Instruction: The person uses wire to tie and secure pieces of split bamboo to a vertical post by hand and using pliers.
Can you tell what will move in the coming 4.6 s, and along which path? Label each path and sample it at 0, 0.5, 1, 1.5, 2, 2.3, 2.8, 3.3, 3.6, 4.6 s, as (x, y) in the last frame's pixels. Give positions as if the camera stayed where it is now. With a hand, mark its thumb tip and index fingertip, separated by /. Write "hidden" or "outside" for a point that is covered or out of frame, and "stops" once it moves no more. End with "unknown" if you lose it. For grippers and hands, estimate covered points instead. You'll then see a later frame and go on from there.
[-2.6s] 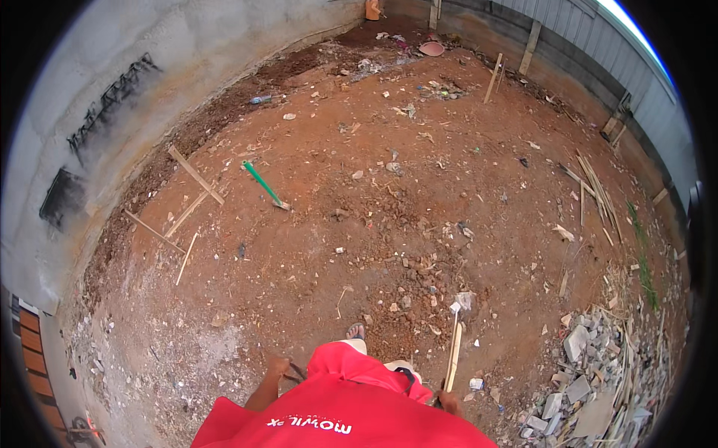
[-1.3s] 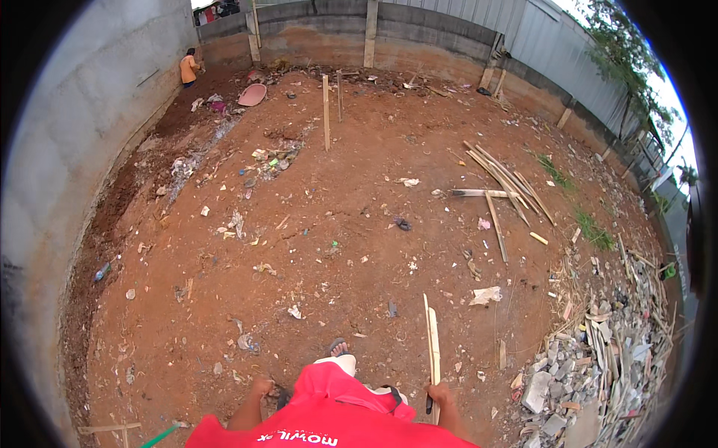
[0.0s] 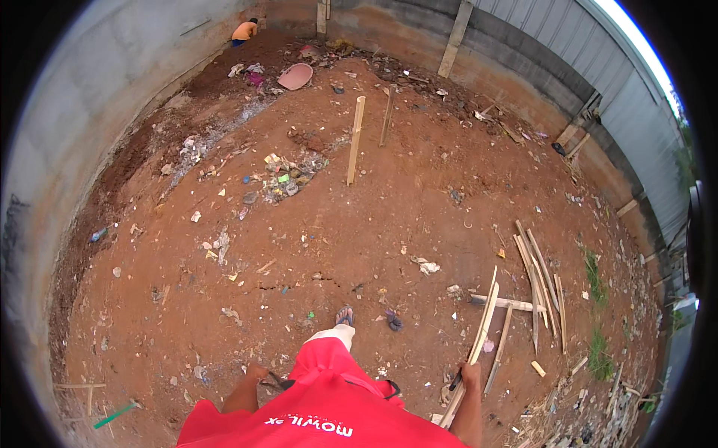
split bamboo strip, rounded and tan: (477, 349) (460, 288) (444, 240) (466, 164) (453, 142) (446, 130) (434, 114) (425, 127) (428, 128) (413, 130)
split bamboo strip, flat and pale: (479, 330) (457, 268) (437, 224) (459, 146) (450, 128) (444, 118) (436, 103) (429, 115) (432, 118) (406, 123)
pliers with orange and black handles: (457, 379) (472, 297) (476, 230) (474, 182) hidden hidden hidden hidden hidden (429, 124)
bundle of dark tie wire: (276, 382) (310, 218) (350, 183) (385, 153) (391, 124) (406, 114) (444, 110) hidden hidden (428, 145)
left hand: (263, 371)/(258, 374) (302, 236)/(293, 232) (317, 234)/(303, 236) (378, 154)/(374, 179) (407, 138)/(397, 148) (414, 125)/(414, 136) (449, 123)/(446, 131) (452, 133)/(449, 141) (450, 135)/(447, 143) (443, 146)/(446, 152)
right hand: (460, 364)/(463, 364) (422, 316)/(423, 320) (451, 259)/(453, 265) (467, 175)/(468, 178) (461, 167)/(464, 172) (459, 147)/(461, 149) (430, 128)/(430, 129) (424, 134)/(423, 135) (434, 131)/(432, 132) (422, 128)/(413, 127)

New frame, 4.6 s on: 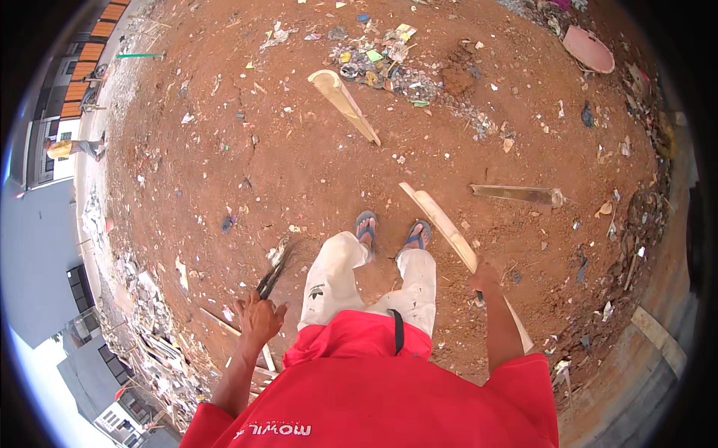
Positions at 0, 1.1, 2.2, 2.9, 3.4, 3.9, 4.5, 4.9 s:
split bamboo strip, rounded and tan: (469, 258) (413, 198) (399, 172) (384, 186) (388, 166) (428, 199) (417, 176) (414, 157)
split bamboo strip, flat and pale: (451, 240) (341, 160) (405, 164) stops
pliers with orange and black handles: (479, 296) (421, 189) stops
bundle of dark tie wire: (271, 277) (306, 184) (289, 191) (339, 184) stops
left hand: (287, 309)/(273, 311) (278, 186)/(273, 199) (281, 221)/(287, 223) (357, 169)/(357, 166) (380, 174)/(381, 149) (376, 178)/(376, 176) (385, 160)/(390, 160) (383, 142)/(383, 139)
right hand: (472, 277)/(482, 258) (428, 210)/(427, 196) (418, 189)/(420, 175) (402, 196)/(402, 205) (389, 202)/(391, 185) (434, 203)/(441, 192) (431, 175)/(429, 172) (452, 170)/(448, 169)

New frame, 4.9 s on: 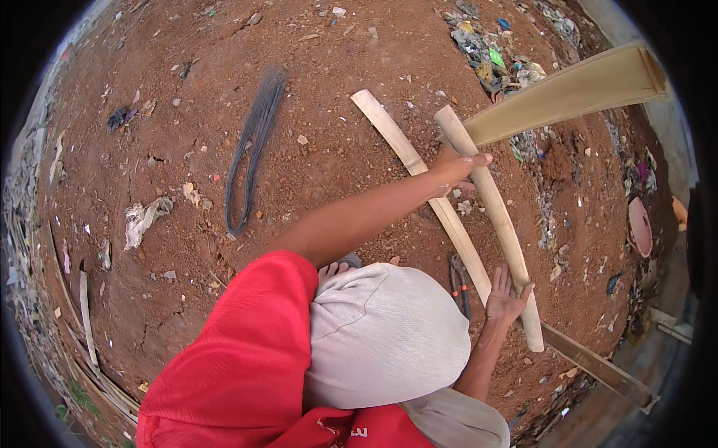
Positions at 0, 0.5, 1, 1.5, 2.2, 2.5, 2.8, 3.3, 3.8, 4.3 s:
split bamboo strip, rounded and tan: (501, 222) (508, 216) (501, 211) (510, 241) (501, 239) (499, 238) (500, 238) (499, 237) (509, 243) (507, 228)
left hand: (489, 159)/(478, 155) (496, 153)/(474, 147) (491, 149)/(466, 141) (491, 145)/(477, 144) (478, 128)/(467, 127) (477, 127)/(466, 128) (477, 126)/(465, 126) (478, 128)/(465, 129) (484, 242)/(495, 204) (399, 196)/(405, 174)
right hand: (537, 282)/(513, 270) (539, 277)/(517, 266) (537, 276)/(516, 263) (534, 278)/(515, 266) (527, 267)/(511, 258) (526, 267)/(511, 258) (525, 266)/(511, 256) (525, 263)/(509, 255) (526, 273)/(508, 264) (530, 277)/(512, 264)

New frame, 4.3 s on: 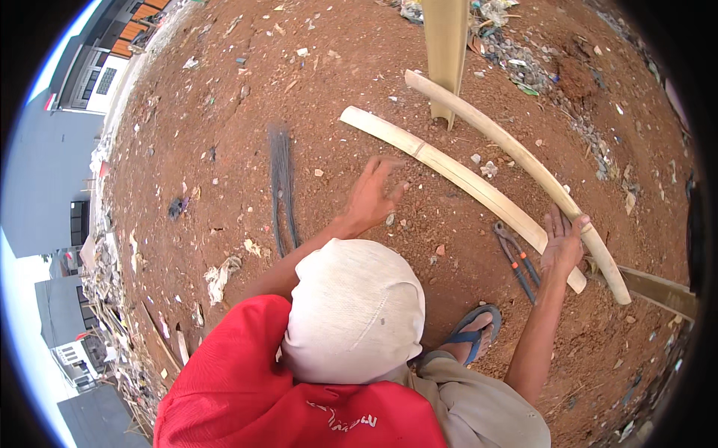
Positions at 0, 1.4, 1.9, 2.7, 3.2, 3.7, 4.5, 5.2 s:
split bamboo strip, rounded and tan: (536, 170) (565, 233) stops
bundle of dark tie wire: (282, 190) (322, 197) (347, 191) (218, 158) (264, 155) stops
thin strand of tie wire: hidden hidden hidden hidden (531, 230) (525, 211) hidden hidden
left hand: (404, 188)/(401, 166) (354, 197)/(353, 201) (386, 200)/(381, 196) (237, 167)/(242, 169) (430, 252)/(434, 254) outside unknown
right hand: (584, 214)/(564, 209) (415, 233)/(417, 208) (410, 229)/(413, 226) (616, 276)/(610, 275) (609, 285)/(603, 279) (550, 313)/(554, 299) unknown

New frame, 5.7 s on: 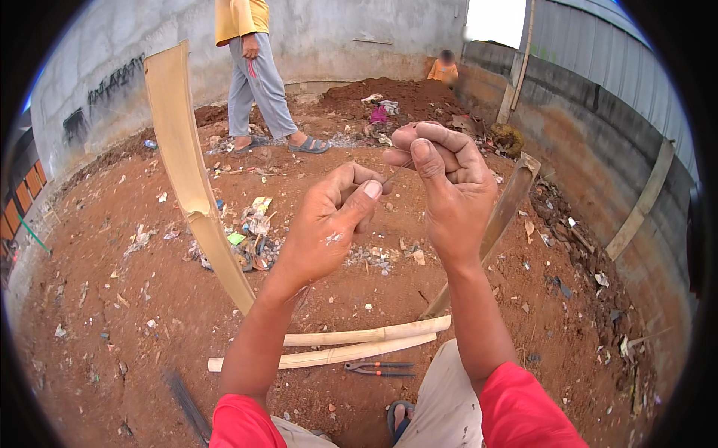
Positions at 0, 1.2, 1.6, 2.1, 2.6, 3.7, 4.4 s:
thin strand of tie wire: (390, 179) (398, 180) (368, 176) (275, 305) (231, 255) (355, 279) (358, 274)
left hand: (380, 184)/(384, 194) (386, 189)/(383, 190) (365, 179)/(368, 184) unknown
right hand: (421, 143)/(422, 122) (414, 142)/(424, 138) (386, 166)/(388, 136) (282, 286)/(272, 251) (360, 290)/(329, 278) (343, 367)/(328, 363) (351, 367)/(334, 365)

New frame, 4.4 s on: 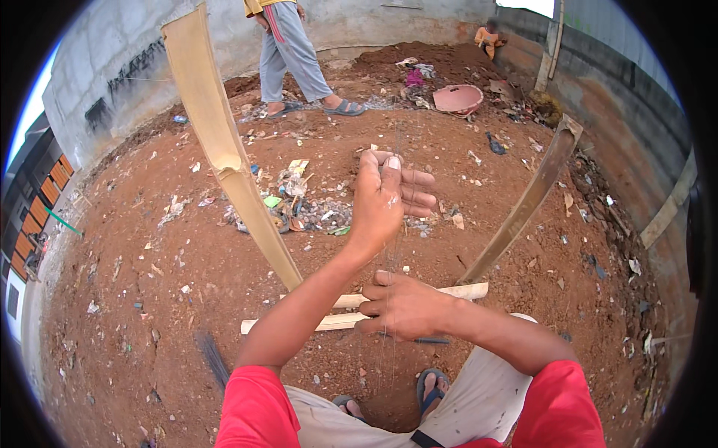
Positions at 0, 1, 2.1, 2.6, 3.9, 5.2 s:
thin strand of tie wire: (396, 230) (406, 234) (353, 243) (360, 225) (357, 248) (448, 202)
left hand: (395, 156)/(397, 162) (411, 164)/(412, 169) (283, 141)/(294, 141) (279, 153)/(283, 148) (267, 150)/(274, 145) (462, 206)/(463, 209)
right hand: (385, 330)/(368, 327) (391, 337)/(368, 330) (407, 329)/(413, 318) (432, 275)/(437, 274) (395, 321)/(402, 320) (477, 217)/(464, 231)

